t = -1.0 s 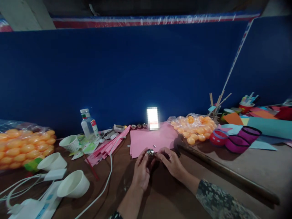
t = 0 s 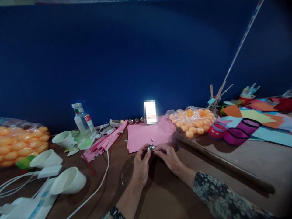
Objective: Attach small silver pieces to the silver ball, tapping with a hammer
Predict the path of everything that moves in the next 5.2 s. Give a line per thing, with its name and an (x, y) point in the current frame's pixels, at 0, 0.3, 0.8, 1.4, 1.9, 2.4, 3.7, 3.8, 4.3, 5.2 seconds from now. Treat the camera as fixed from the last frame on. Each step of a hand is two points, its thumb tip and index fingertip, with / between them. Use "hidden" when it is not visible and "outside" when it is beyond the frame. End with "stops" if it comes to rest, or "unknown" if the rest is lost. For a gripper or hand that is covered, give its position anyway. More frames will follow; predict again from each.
studded silver ball: (151, 149) (151, 149) (151, 149) (151, 149) (151, 148) (151, 148) (147, 148) (145, 148) (146, 149) (148, 148)
left hand: (151, 151)/(148, 145) (151, 151)/(148, 145) (151, 151)/(148, 145) (151, 151)/(148, 144) (151, 151)/(148, 143) (151, 151)/(149, 143) (148, 149)/(146, 143) (145, 148)/(144, 143) (147, 149)/(146, 143) (149, 150)/(145, 141)
right hand: (155, 152)/(155, 152) (156, 152)/(155, 152) (156, 151)/(155, 153) (156, 151)/(155, 153) (156, 152)/(156, 154) (156, 151)/(155, 154) (158, 145)/(154, 143) (157, 142)/(154, 141) (152, 140)/(153, 140) (157, 148)/(155, 148)

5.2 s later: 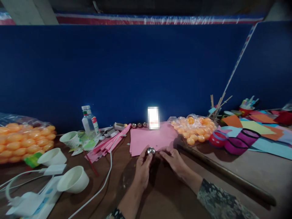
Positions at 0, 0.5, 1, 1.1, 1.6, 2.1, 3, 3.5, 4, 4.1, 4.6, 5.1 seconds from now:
studded silver ball: (151, 152) (153, 153) (155, 153) (155, 154) (156, 154) (156, 154) (156, 155) (155, 155) (155, 152) (155, 153) (155, 154) (149, 152)
left hand: (152, 154)/(148, 146) (154, 156)/(150, 146) (156, 157)/(152, 147) (156, 157)/(152, 147) (156, 158)/(153, 148) (156, 158)/(154, 149) (158, 159)/(155, 150) (153, 155)/(152, 149) (151, 153)/(156, 150) (153, 153)/(156, 150) (154, 154)/(156, 151) (149, 152)/(148, 149)
right hand: (159, 152)/(158, 152) (161, 153)/(159, 153) (160, 156)/(160, 156) (160, 156)/(160, 157) (160, 156)/(160, 158) (159, 156)/(160, 160) (160, 155)/(160, 153) (159, 157)/(156, 152) (160, 154)/(156, 151) (159, 154)/(156, 152) (158, 155)/(155, 152) (165, 148)/(162, 147)

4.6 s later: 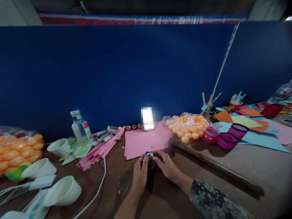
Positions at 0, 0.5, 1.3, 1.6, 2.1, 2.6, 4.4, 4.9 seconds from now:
studded silver ball: (149, 156) (143, 154) (139, 154) (141, 153) (145, 154) stops
left hand: (148, 156)/(151, 153) (143, 155)/(143, 151) (137, 155)/(136, 149) (138, 154)/(138, 148) (144, 155)/(142, 148) (147, 157)/(144, 149) unknown
right hand: (153, 157)/(149, 154) (159, 148)/(157, 147) (153, 146)/(151, 147) (154, 150)/(151, 151) (152, 155)/(152, 156) (154, 153)/(153, 154) (152, 157)/(153, 156) (152, 158)/(154, 157)

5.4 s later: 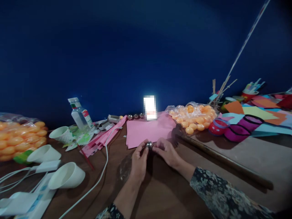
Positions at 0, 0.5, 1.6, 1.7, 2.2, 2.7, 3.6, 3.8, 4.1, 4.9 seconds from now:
right hand: (154, 149)/(158, 148) (154, 149)/(154, 148) (153, 148)/(154, 151) (153, 148)/(154, 151) (154, 148)/(155, 151) (154, 148)/(155, 150) (154, 149)/(153, 145) (154, 148)/(153, 145) (154, 148)/(153, 144) (154, 148)/(153, 148)

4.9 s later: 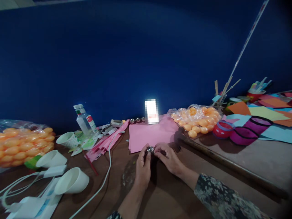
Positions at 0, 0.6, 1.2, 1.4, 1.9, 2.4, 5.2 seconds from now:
studded silver ball: (151, 150) (151, 150) (151, 150) (151, 150) (151, 151) (151, 151) (131, 129)
left hand: (150, 153)/(149, 144) (150, 153)/(149, 145) (150, 153)/(149, 145) (151, 153)/(150, 145) (151, 153)/(150, 146) (151, 154)/(149, 146) outside
right hand: (157, 153)/(155, 153) (156, 152)/(156, 154) (156, 152)/(156, 155) (156, 152)/(157, 156) (155, 154)/(156, 155) (155, 153)/(157, 156) (192, 216)/(186, 214)

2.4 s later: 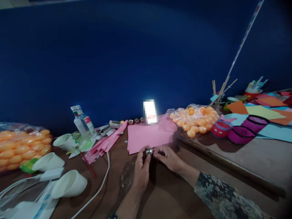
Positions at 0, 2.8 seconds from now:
studded silver ball: (149, 151) (130, 130)
left hand: (150, 155)/(148, 147) outside
right hand: (154, 154)/(156, 157) (191, 218)/(185, 215)

